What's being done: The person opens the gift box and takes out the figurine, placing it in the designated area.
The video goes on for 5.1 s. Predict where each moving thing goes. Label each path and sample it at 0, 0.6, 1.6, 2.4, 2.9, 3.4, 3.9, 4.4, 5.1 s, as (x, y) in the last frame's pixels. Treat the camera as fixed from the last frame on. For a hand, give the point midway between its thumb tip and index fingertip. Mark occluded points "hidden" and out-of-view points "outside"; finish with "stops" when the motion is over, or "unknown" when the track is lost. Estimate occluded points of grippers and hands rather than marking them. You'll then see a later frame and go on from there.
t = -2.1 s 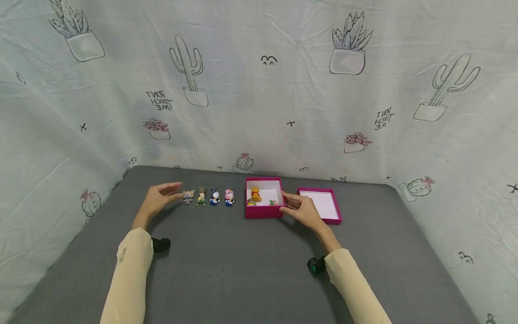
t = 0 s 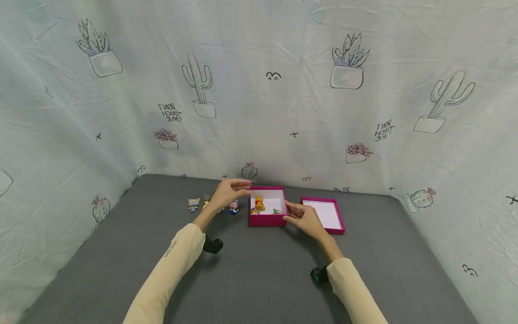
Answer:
Winnie the Pooh figurine: (260, 203) (260, 203) hidden (265, 205) (268, 203) (269, 194) (268, 192) (262, 192) (244, 200)
left hand: (247, 188) (256, 195) (262, 206) (261, 211) (268, 208) (269, 198) (268, 196) (262, 196) (243, 203)

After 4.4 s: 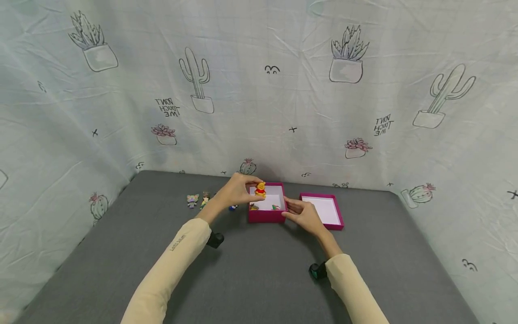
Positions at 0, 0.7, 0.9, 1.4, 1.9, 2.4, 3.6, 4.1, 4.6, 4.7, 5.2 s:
Winnie the Pooh figurine: (261, 189) (242, 197) (239, 199) (231, 206) (229, 216) (232, 220) (232, 224) stops
left hand: (261, 193) (242, 200) (239, 202) (231, 210) (228, 220) (232, 222) (232, 225) (230, 224) (227, 215) (226, 210) (235, 190)

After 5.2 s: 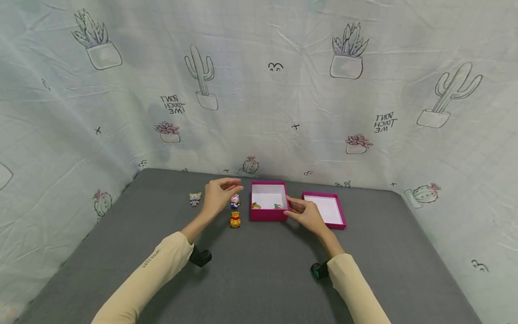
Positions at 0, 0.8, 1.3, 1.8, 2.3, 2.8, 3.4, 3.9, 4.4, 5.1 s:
left hand: (239, 185) (268, 180) (280, 190) (285, 200) (283, 203) (281, 206) (276, 206) (279, 202) stops

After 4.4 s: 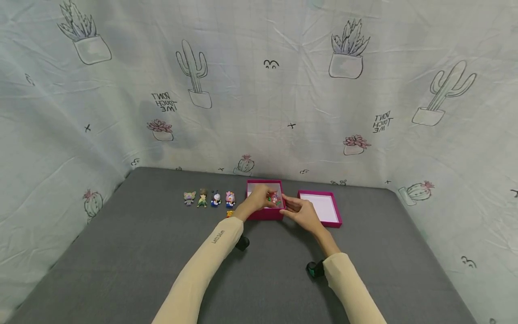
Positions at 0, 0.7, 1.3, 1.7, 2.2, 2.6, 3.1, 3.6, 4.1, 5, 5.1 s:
pink and green figurine: (274, 197) (274, 196) (273, 194) (274, 194) (272, 192) (268, 190) (260, 188) (250, 185) (233, 187) (220, 197) (219, 199)
left hand: (275, 200) (276, 199) (277, 195) (277, 194) (274, 193) (270, 192) (262, 188) (251, 186) (236, 187) (221, 199) (220, 200)

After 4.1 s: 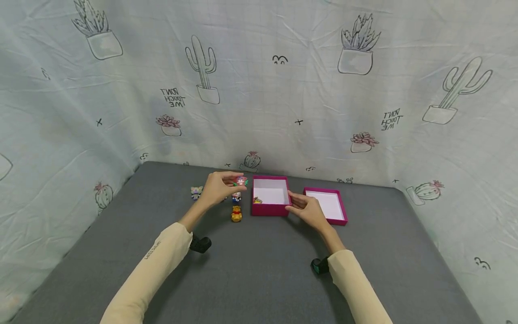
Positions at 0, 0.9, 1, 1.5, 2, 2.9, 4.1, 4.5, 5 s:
pink and green figurine: (240, 182) (226, 191) (226, 193) (222, 201) (219, 208) (220, 207) (224, 216) stops
left hand: (242, 182) (228, 193) (227, 195) (222, 202) (218, 210) (222, 210) (221, 217) stops

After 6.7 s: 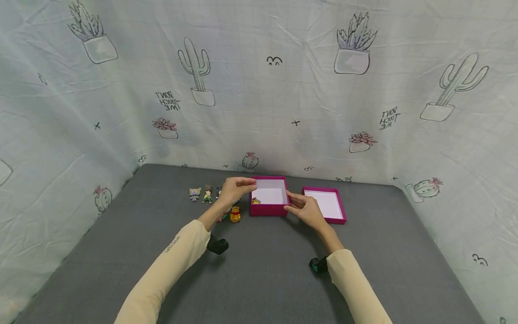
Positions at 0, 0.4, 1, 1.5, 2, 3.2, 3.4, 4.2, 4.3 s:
yellow and blue figurine: (256, 202) (256, 202) hidden hidden (266, 200) (267, 198) (267, 198) (262, 189) (260, 188)
left hand: (252, 185) (258, 190) (261, 198) (264, 195) (261, 201) (265, 201) (265, 200) (262, 190) (261, 189)

